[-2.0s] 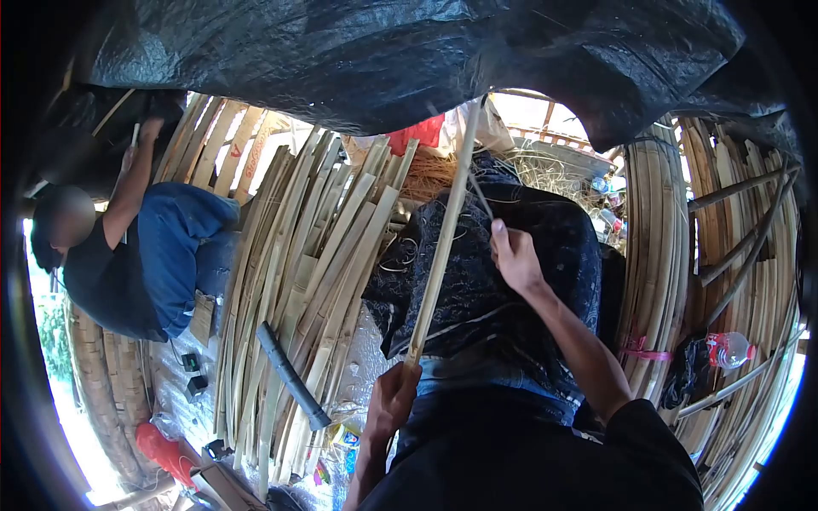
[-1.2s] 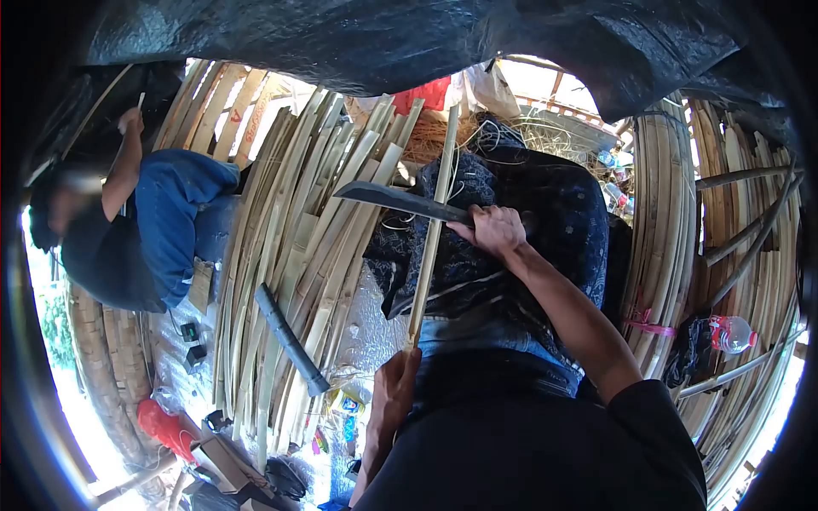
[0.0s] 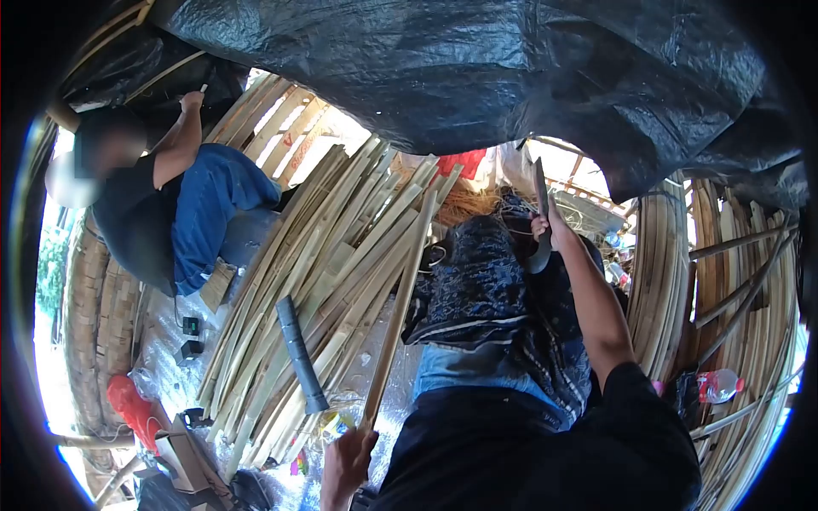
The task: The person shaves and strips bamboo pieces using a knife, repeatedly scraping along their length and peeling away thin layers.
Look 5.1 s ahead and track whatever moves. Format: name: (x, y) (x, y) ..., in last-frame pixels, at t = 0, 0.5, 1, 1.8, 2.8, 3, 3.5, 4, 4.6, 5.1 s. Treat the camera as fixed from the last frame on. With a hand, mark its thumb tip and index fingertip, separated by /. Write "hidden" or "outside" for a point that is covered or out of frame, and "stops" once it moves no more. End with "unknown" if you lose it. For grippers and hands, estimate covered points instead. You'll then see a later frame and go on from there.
long pale bamboo strip: (382, 370) (451, 319) (450, 308) (421, 364) (438, 339) (442, 326) (480, 279) (466, 258) (446, 283) (437, 321)
large dark-bladed knife: (543, 207) (528, 213) (469, 240) (475, 230) (531, 208) (535, 218) (534, 220) (548, 204) (466, 255) (467, 259)
left hand: (375, 436)/(369, 450) (439, 368)/(423, 378) (438, 348)/(426, 356) (407, 413)/(395, 426) (415, 388)/(408, 385) (424, 361)/(411, 351) (483, 286)/(472, 265) (470, 267)/(458, 264) (456, 287)/(440, 287) (444, 328)/(430, 332)
right hand: (549, 191)/(532, 214) (535, 227)/(518, 250) (480, 258)/(505, 258) (488, 245)/(510, 247) (538, 205)/(525, 240) (542, 224)/(522, 253) (539, 224)/(515, 253) (549, 218)/(527, 242) (479, 270)/(502, 262) (480, 272)/(505, 270)

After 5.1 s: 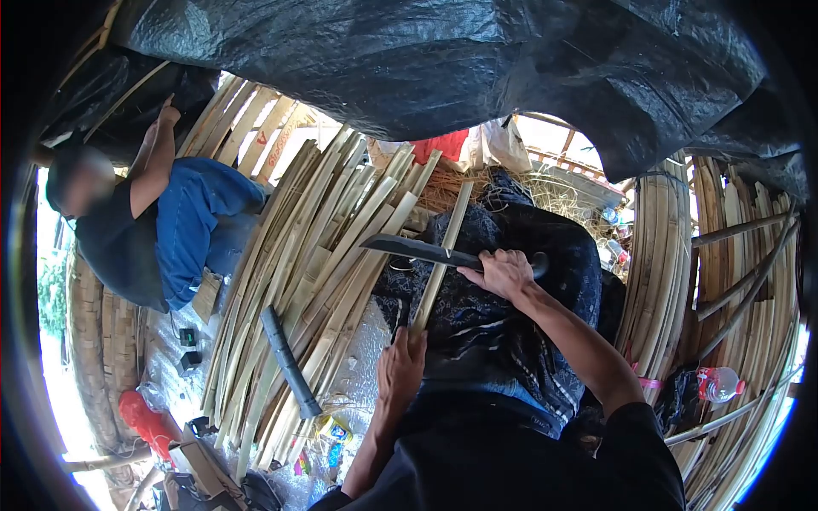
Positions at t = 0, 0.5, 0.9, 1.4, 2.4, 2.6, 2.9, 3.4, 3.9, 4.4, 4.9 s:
long pale bamboo strip: (417, 328) (382, 398) (373, 387) (430, 274) (441, 263) (439, 269) (430, 292) (403, 375) (368, 390) (433, 283) (436, 276)
large dark-bladed knife: (447, 257) (449, 253) (455, 227) (450, 239) (441, 252) (441, 254) (438, 258) (443, 241) (446, 227) (522, 202) (438, 255)
left hand: (424, 336)/(410, 339) (385, 417)/(372, 420) (371, 397)/(369, 409) (433, 287)/(422, 290) (443, 265)/(432, 279) (439, 274)/(429, 289) (433, 298)/(425, 306) (403, 390)/(397, 393) (370, 400)/(367, 409) (435, 297)/(428, 297) (441, 287)/(431, 290)
right hand: (461, 271)/(490, 265) (462, 267)/(492, 264) (469, 241)/(497, 248) (464, 258)/(491, 265) (455, 272)/(483, 267) (454, 276)/(482, 269) (454, 276)/(482, 270) (458, 263)/(486, 266) (465, 244)/(492, 258) (522, 221)/(519, 244) (451, 271)/(480, 270)

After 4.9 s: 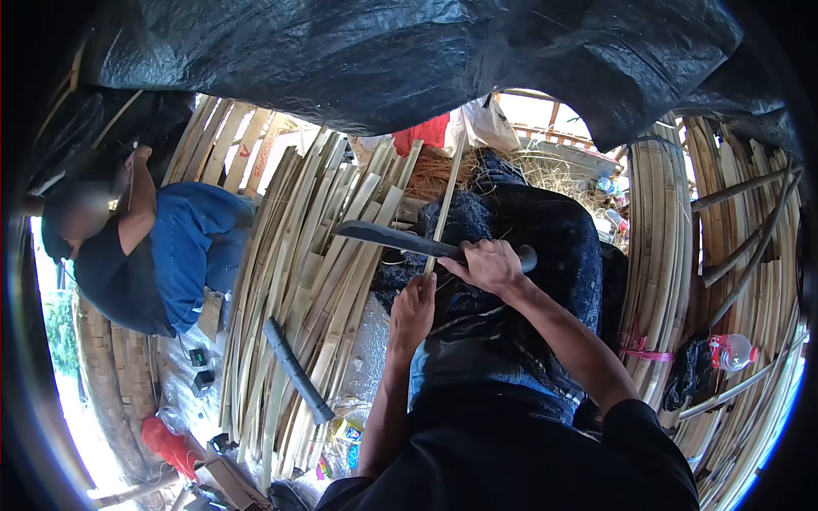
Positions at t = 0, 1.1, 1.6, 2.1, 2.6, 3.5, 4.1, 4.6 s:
long pale bamboo strip: (428, 270) (380, 407) (408, 307) (425, 282) (416, 331) (373, 408) (358, 351) (374, 347)
large dark-bladed knife: (428, 248) (439, 229) (450, 218) (441, 244) (437, 260) (450, 225) (522, 250) (584, 190)
left hand: (434, 280)/(425, 284) (378, 417)/(375, 427) (411, 323)/(411, 320) (429, 294)/(423, 297) (420, 348)/(417, 346) (370, 416)/(373, 430) (358, 363)/(368, 376) (373, 357)/(380, 367)
right hand: (443, 263)/(473, 258) (451, 244)/(482, 247) (466, 239)/(482, 235) (451, 262)/(480, 255) (451, 275)/(483, 267) (459, 225)/(489, 251) (550, 249)/(580, 279) (576, 189)/(592, 213)

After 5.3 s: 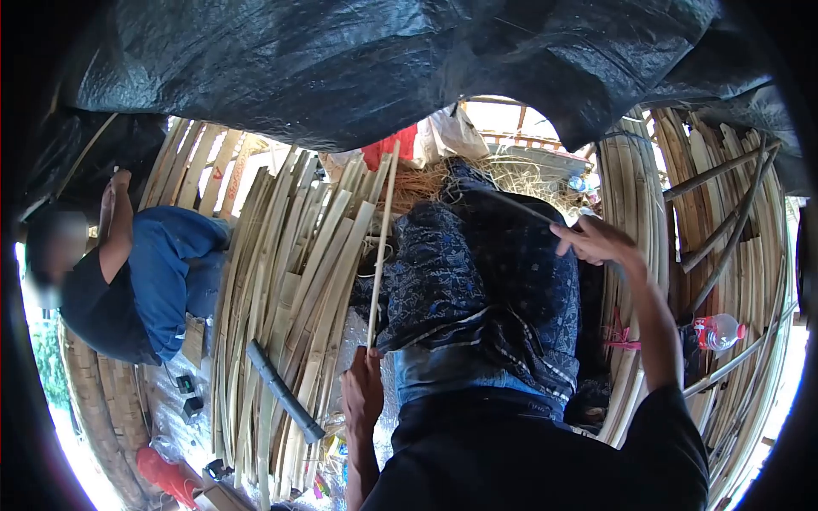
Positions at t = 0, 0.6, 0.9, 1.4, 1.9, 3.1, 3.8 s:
long pale bamboo strip: (371, 339) (321, 321) (354, 317) (350, 323) (378, 320) (384, 308) (401, 297)
large dark-bladed knife: (543, 218) (456, 347) (462, 347) (462, 347) (462, 347) (477, 337) (564, 216)
left hand: (372, 350)/(374, 361) (332, 334)/(334, 343) (359, 329)/(360, 342) (356, 336)/(355, 348) (383, 331)/(380, 343) (394, 328)/(371, 294) (411, 311)/(393, 287)
right hand: (551, 230)/(567, 256) (477, 343)/(492, 325) (493, 269)/(495, 265) (538, 150)/(533, 148) (506, 199)/(504, 188) (503, 353)/(494, 311) (561, 273)/(550, 257)

